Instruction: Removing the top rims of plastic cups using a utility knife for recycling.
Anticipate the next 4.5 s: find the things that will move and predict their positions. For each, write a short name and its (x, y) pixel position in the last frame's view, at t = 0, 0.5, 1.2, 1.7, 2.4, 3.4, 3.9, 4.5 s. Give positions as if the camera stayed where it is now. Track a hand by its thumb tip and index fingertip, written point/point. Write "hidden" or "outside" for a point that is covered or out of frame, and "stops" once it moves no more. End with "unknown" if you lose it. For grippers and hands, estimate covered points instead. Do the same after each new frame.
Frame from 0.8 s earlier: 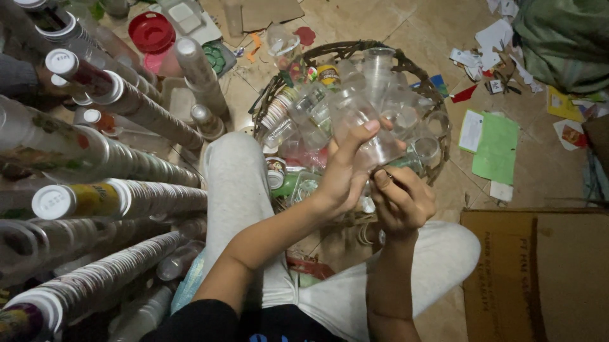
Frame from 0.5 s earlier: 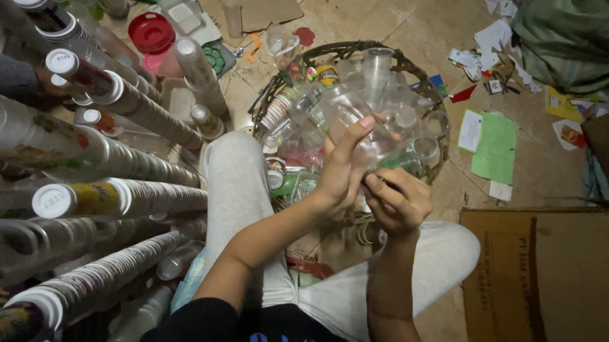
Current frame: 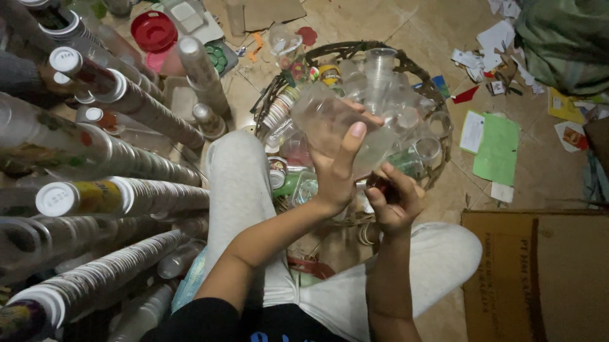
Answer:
clear plastic cup: (344, 128) (346, 133) (347, 134) (343, 143) (347, 158) (347, 151) (340, 148) (352, 119)
red utility knife: (383, 184) (389, 192) (383, 206) (386, 211) (390, 202) (389, 194) (383, 205) (389, 161)
left hand: (360, 129)/(355, 106) (361, 131)/(364, 110) (370, 148)/(341, 96) (372, 155)/(328, 105) (384, 170)/(315, 131) (384, 166)/(319, 125) (369, 160)/(322, 113) (369, 121)/(372, 110)
right hand: (370, 188)/(389, 168) (378, 197)/(388, 173) (389, 212)/(375, 166) (403, 212)/(387, 169) (412, 195)/(376, 176) (411, 188)/(394, 168) (399, 192)/(395, 162) (389, 163)/(399, 145)

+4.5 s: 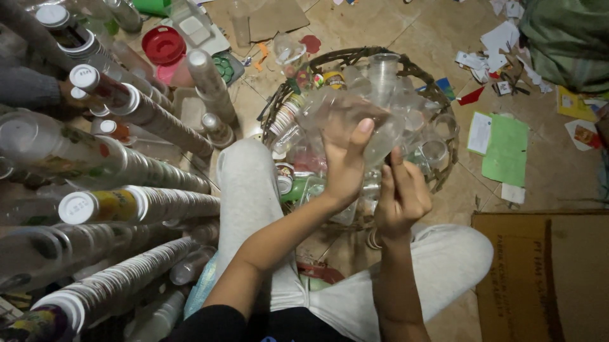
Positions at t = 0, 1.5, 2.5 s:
clear plastic cup: (351, 123) (317, 107) (295, 116)
left hand: (368, 124)/(371, 114) (335, 115)/(321, 91) (306, 122)/(310, 107)
right hand: (389, 165)/(398, 148) (338, 132)/(349, 106) (333, 149)/(365, 114)

